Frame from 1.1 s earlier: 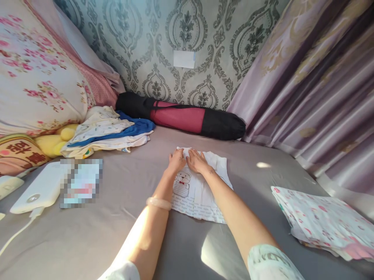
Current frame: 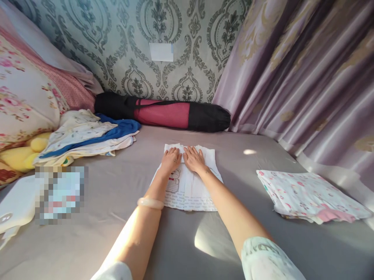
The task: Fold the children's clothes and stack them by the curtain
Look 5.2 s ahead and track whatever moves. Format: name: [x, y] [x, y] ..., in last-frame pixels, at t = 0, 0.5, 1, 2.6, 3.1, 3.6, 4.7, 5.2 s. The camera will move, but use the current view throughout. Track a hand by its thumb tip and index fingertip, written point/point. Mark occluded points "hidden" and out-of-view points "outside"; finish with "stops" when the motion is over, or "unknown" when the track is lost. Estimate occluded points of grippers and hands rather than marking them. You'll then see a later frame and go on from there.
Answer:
white baby shirt with bear print: [187, 179] [187, 179] [187, 179] [190, 178] [192, 165] [192, 158] stops
left hand: [181, 155]/[181, 152] [181, 156]/[181, 151] [179, 159]/[177, 151] [152, 198]/[161, 192] [165, 163]/[166, 160] [165, 146]/[167, 144] [188, 155]/[188, 147] [186, 155]/[185, 148]
right hand: [185, 153]/[184, 148] [201, 158]/[200, 150] [205, 157]/[203, 150] [231, 202]/[216, 196] [224, 171]/[217, 166] [220, 153]/[216, 146] [193, 154]/[191, 145] [189, 156]/[187, 148]

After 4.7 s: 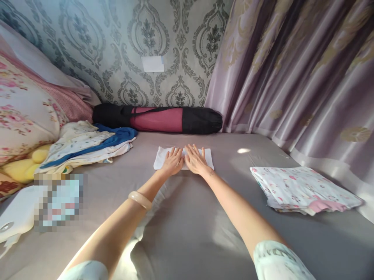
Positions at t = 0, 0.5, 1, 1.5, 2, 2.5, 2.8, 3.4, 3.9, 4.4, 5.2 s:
left hand: [182, 157]/[182, 149] [181, 157]/[180, 151] [180, 155]/[177, 149] [179, 156]/[175, 150] [170, 156]/[165, 150] [172, 157]/[168, 151] [170, 155]/[168, 151] [168, 156]/[169, 151] [164, 155]/[166, 149] [158, 153]/[162, 146] [150, 147]/[155, 145]
right hand: [186, 156]/[184, 147] [184, 158]/[181, 151] [185, 155]/[185, 149] [187, 155]/[187, 150] [196, 156]/[201, 150] [199, 156]/[205, 150] [199, 155]/[204, 150] [188, 156]/[190, 151] [178, 155]/[181, 149] [171, 155]/[175, 148] [165, 156]/[170, 149]

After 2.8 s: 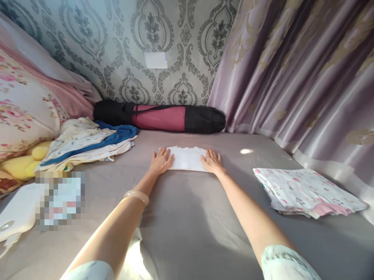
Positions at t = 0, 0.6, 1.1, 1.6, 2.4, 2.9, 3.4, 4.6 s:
left hand: [172, 155]/[170, 151] [171, 156]/[171, 151] [167, 155]/[169, 148] [160, 153]/[164, 146] [153, 146]/[158, 144] [153, 146]/[158, 144] [163, 149]/[166, 146] [174, 158]/[173, 152]
right hand: [202, 156]/[207, 151] [191, 156]/[192, 150] [181, 155]/[184, 149] [174, 154]/[177, 147] [167, 155]/[172, 148] [159, 158]/[160, 149] [172, 151]/[173, 144] [190, 157]/[189, 151]

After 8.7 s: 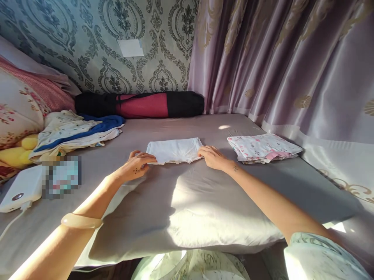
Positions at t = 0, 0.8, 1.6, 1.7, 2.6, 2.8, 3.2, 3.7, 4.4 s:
left hand: [147, 165]/[157, 163] [174, 150]/[174, 143] [166, 148]/[161, 144] [164, 150]/[161, 144] [165, 150]/[162, 144] [164, 150]/[161, 144] [159, 151]/[158, 146] [151, 151]/[152, 143] [145, 147]/[147, 142]
right hand: [208, 156]/[198, 159] [177, 149]/[175, 142] [185, 145]/[188, 141] [187, 146]/[188, 140] [185, 145]/[187, 140] [184, 144]/[186, 139] [175, 147]/[175, 142] [166, 145]/[169, 139] [156, 150]/[159, 143]

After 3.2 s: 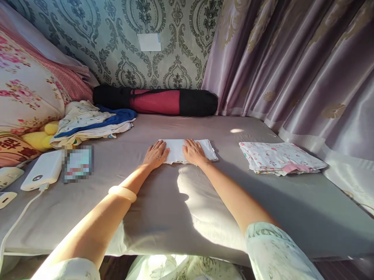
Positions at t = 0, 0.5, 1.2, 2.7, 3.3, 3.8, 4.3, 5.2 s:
left hand: [167, 150]/[167, 144] [159, 148]/[161, 141] [154, 144]/[156, 139] [165, 148]/[168, 142] [168, 150]/[169, 144] [170, 151]/[170, 144] [170, 151]/[170, 145] [173, 153]/[173, 145]
right hand: [183, 147]/[184, 141] [175, 144]/[178, 138] [164, 148]/[168, 141] [171, 146]/[170, 139] [176, 145]/[176, 138] [183, 144]/[185, 139] [190, 144]/[192, 140] [193, 147]/[196, 139]

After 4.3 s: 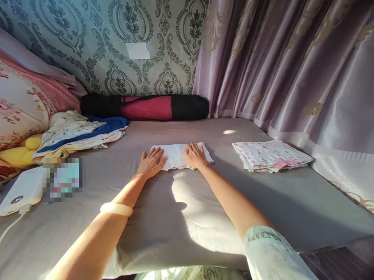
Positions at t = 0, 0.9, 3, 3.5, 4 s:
white baby shirt with bear print: [179, 156] [179, 156] [178, 156] [201, 148] [258, 145]
right hand: [185, 148]/[187, 144] [189, 151]/[190, 143] [202, 154]/[206, 155] [226, 144]/[229, 147] [290, 140]/[292, 136]

